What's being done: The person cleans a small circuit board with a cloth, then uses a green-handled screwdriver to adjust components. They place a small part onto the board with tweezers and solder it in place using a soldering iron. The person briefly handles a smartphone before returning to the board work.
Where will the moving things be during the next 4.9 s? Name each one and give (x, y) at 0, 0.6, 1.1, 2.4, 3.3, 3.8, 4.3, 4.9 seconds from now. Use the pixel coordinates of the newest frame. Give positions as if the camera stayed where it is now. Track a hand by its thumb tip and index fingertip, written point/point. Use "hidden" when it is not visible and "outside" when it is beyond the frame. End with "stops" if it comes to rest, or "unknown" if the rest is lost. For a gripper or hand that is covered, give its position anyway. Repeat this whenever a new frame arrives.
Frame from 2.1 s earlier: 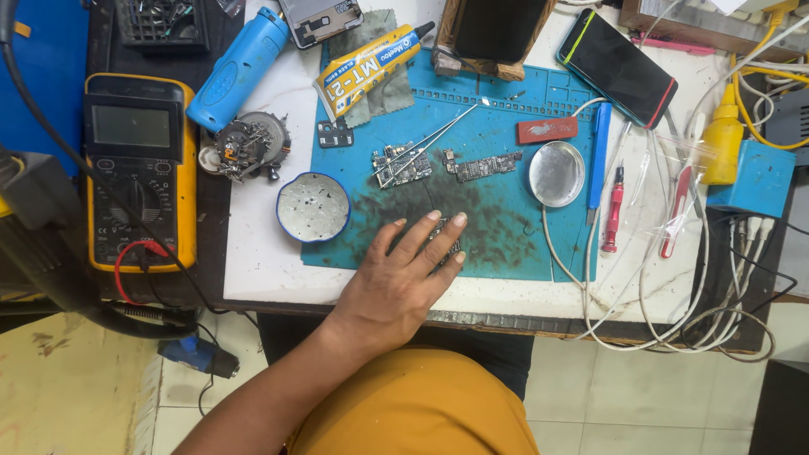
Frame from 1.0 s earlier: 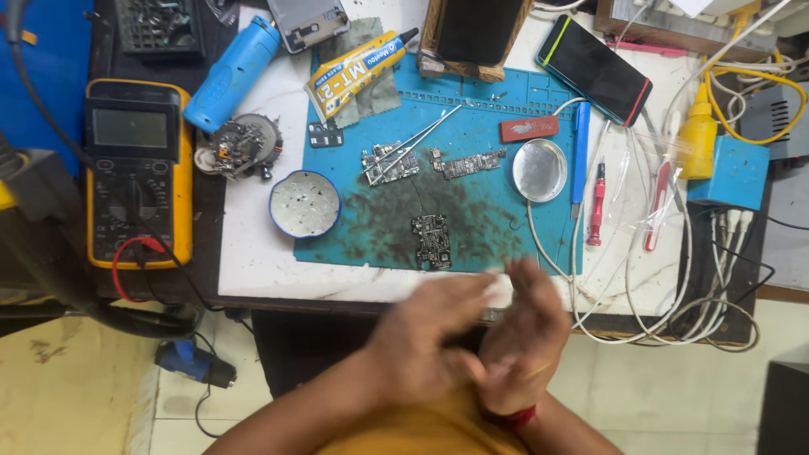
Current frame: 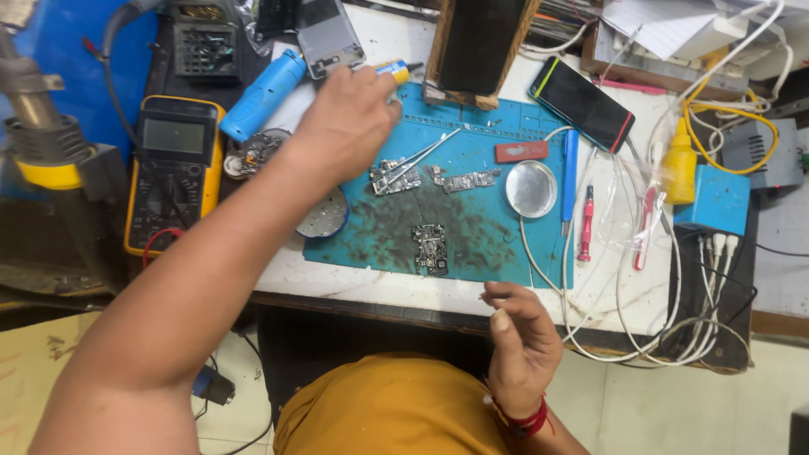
grey cleaning cloth: (411, 191) (465, 306) (503, 326) (439, 255) (452, 219) stops
yellow MT-21 glue tube: (384, 76) (365, 90) stops
white and rose-gold smartphone with rubber band: hidden hidden hidden hidden hidden hidden (491, 301) (473, 292)
left hand: (383, 116)/(386, 110) (444, 301)/(469, 300) (456, 337)/(456, 325) (427, 280)/(431, 223) (400, 273)/(408, 225) (410, 273)/(407, 230) (449, 314)/(480, 299) (446, 318)/(454, 275)
right hand: (499, 318)/(500, 304) (465, 336)/(497, 273) (499, 298)/(494, 291) (444, 286)/(448, 270) outside outside (517, 270)/(506, 257) (540, 267)/(498, 251)

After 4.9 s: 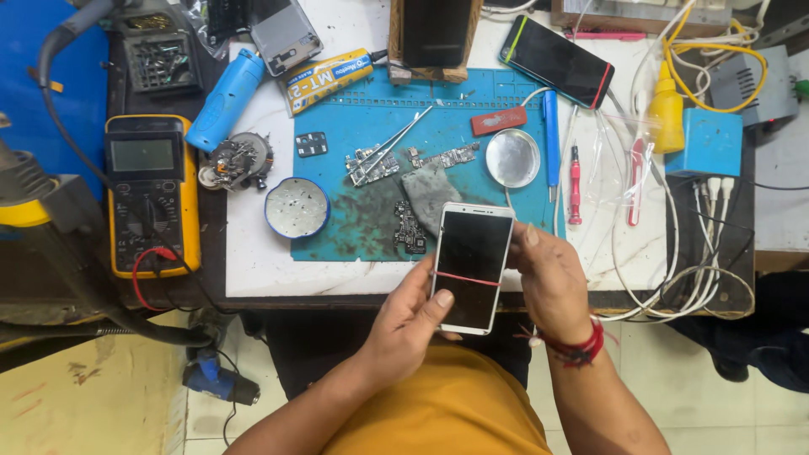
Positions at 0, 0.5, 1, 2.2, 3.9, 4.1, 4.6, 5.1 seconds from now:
white and rose-gold smartphone with rubber band: (470, 268) (417, 270) (475, 262) (491, 255) hidden hidden hidden hidden
left hand: (446, 298)/(450, 254) (371, 240)/(482, 251) (454, 297)/(445, 229) (401, 255)/(393, 229) (415, 257)/(399, 220) (421, 259)/(401, 218) (439, 263)/(415, 224) (454, 240)/(446, 219)
right hand: (534, 235)/(491, 224) (595, 275)/(507, 269) (511, 260)/(469, 239) (537, 240)/(475, 219) unknown

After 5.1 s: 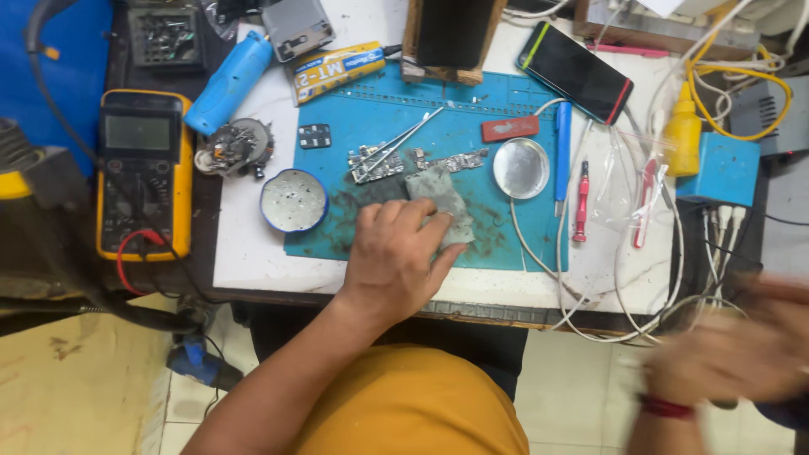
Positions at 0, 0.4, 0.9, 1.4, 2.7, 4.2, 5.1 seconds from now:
grey cleaning cloth: (441, 206) (443, 201) (455, 311) (487, 309) (415, 231) (425, 234) (425, 230)
left hand: (452, 248)/(446, 226) (445, 238)/(445, 230) (432, 296)/(439, 294) (461, 315)/(458, 304) (422, 264)/(408, 191) stops

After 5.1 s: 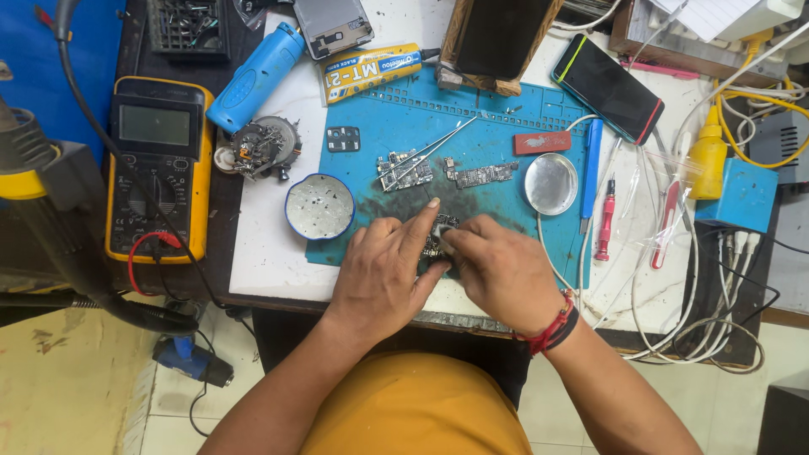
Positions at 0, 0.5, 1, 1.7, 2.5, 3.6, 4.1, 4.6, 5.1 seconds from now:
small dark circuit board: (439, 238) (438, 235) (430, 235) (426, 233) (411, 230) (420, 233) (431, 236) stops
grey cleaning cloth: (447, 243) (445, 242) (515, 134) stops
green-handled soldering iron: outside outside outside outside (562, 325) (557, 294) (504, 305) stops
left hand: (442, 270)/(433, 200) (440, 270)/(432, 200) (429, 263)/(431, 197) (432, 264)/(421, 207) (402, 265)/(393, 220) (411, 267)/(402, 223) (419, 269)/(414, 237) (420, 272)/(417, 252) (420, 273)/(417, 254)
right hand: (456, 254)/(444, 238) (450, 262)/(441, 242) (552, 218)/(568, 190) outside (528, 295)/(526, 289) (538, 289)/(532, 272) (478, 292)/(488, 285) stops

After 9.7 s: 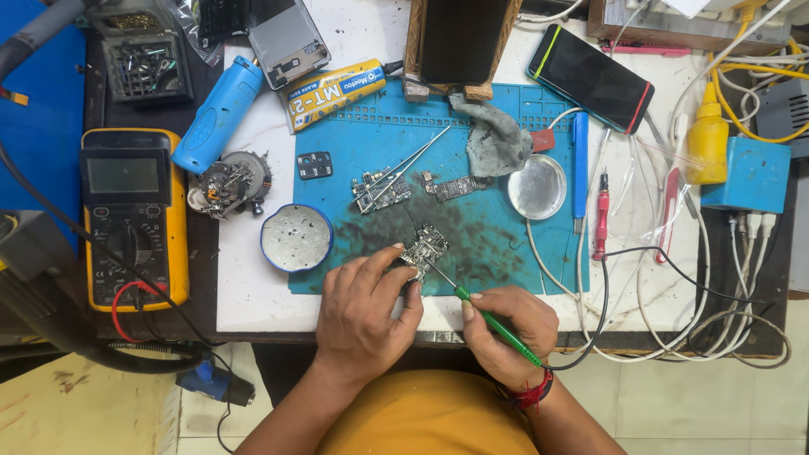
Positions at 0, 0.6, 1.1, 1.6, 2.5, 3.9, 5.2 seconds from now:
small dark circuit board: (425, 252) (425, 251) (424, 251) (429, 251) (430, 254) (432, 252) (442, 254)
green-handled soldering iron: (492, 322) (492, 322) (498, 323) (569, 308) (513, 305) (541, 296) (527, 295)
left hand: (414, 287)/(409, 271) (413, 287)/(407, 270) (413, 286)/(408, 268) (396, 271)/(412, 239) (422, 284)/(422, 265) (445, 276)/(404, 228) (442, 279)/(419, 234)
right hand: (471, 305)/(478, 299) (470, 304)/(479, 298) (480, 301)/(486, 295) (545, 272)/(538, 282) (486, 288)/(497, 280) (521, 275)/(528, 266) (507, 279)/(513, 258)

